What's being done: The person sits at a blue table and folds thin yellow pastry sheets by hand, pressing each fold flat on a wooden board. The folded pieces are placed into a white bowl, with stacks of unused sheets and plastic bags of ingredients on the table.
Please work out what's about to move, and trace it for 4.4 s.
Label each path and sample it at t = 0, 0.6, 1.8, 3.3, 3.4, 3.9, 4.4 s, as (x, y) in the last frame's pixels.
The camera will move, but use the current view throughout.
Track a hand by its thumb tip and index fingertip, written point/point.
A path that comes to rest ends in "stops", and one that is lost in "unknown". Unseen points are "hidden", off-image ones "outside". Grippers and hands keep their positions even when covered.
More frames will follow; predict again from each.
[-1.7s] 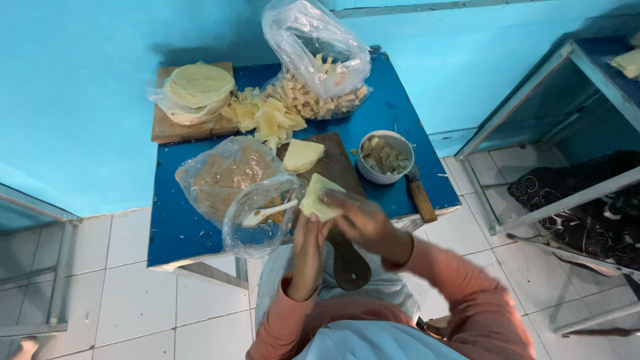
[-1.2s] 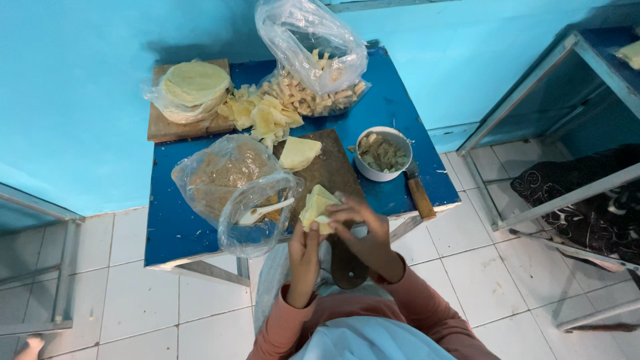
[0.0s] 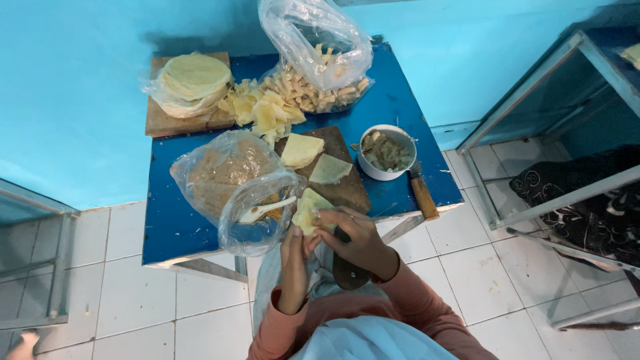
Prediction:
thin translucent pastry sheet: hidden (315, 205) (330, 175) stops
thin translucent pastry sheet: hidden hidden hidden (353, 195) (360, 179) (326, 183) (332, 180)
left hand: (295, 230)/(310, 217) (302, 231)/(310, 216) (292, 229)/(301, 217) (296, 233)/(305, 220) (293, 233)/(302, 220) (289, 234)/(296, 218) (289, 235)/(296, 218)
right hand: (318, 232)/(320, 213) (322, 229)/(326, 202) (330, 197)/(335, 175) (372, 194)/(376, 171) (376, 180)/(383, 167) (333, 196)/(334, 176) (350, 184)/(353, 173)

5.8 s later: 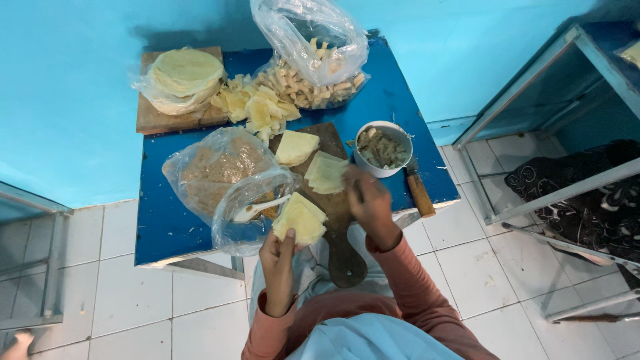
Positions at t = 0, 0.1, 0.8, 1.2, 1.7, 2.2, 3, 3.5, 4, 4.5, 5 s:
thin translucent pastry sheet: hidden hidden hidden (312, 214) (323, 219) (329, 194) (339, 194) stops
thin translucent pastry sheet: hidden hidden hidden hidden hidden hidden hidden (316, 212) (314, 211) (334, 198) (333, 201)
left hand: (291, 232)/(293, 218) (291, 232)/(293, 218) (291, 235)/(306, 223) (315, 239)/(311, 221) (306, 234)/(307, 226) (288, 235)/(291, 220) (292, 236)/(306, 219) (301, 236)/(310, 222) (297, 233)/(312, 222) (276, 236)/(292, 226) (277, 236)/(291, 221)
right hand: (349, 180)/(351, 169) (334, 193)/(335, 179) (310, 245)/(315, 221) (317, 235)/(321, 209) (331, 220)/(330, 201) (339, 204)/(336, 195) (311, 244)/(314, 224) (310, 252)/(315, 221) (325, 229)/(327, 203) (351, 194)/(353, 186) (337, 220)/(337, 209)

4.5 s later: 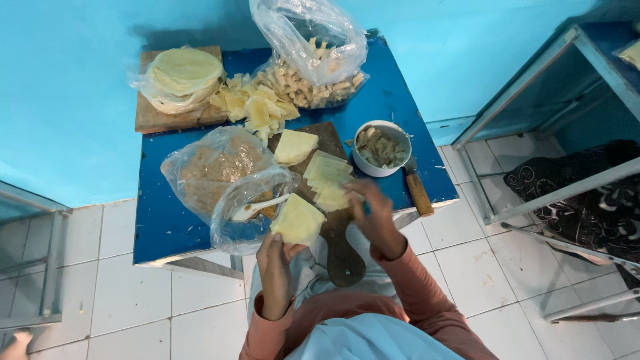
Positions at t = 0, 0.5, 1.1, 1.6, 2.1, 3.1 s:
stack of yellow pastry sheets: (297, 221) (297, 222) (307, 219) (298, 223) (293, 224) (313, 210)
thin translucent pastry sheet: hidden hidden (312, 215) (357, 191) (329, 210) hidden
left hand: (275, 236)/(291, 225) (276, 235)/(290, 221) (293, 236)/(307, 224) (282, 235)/(291, 223) (277, 237)/(286, 224) (297, 224)/(301, 206)
right hand: (350, 194)/(352, 186) (336, 219)/(336, 208) (315, 240)/(319, 222) (364, 191)/(371, 177) (341, 217)/(334, 206) (328, 212)/(328, 169)

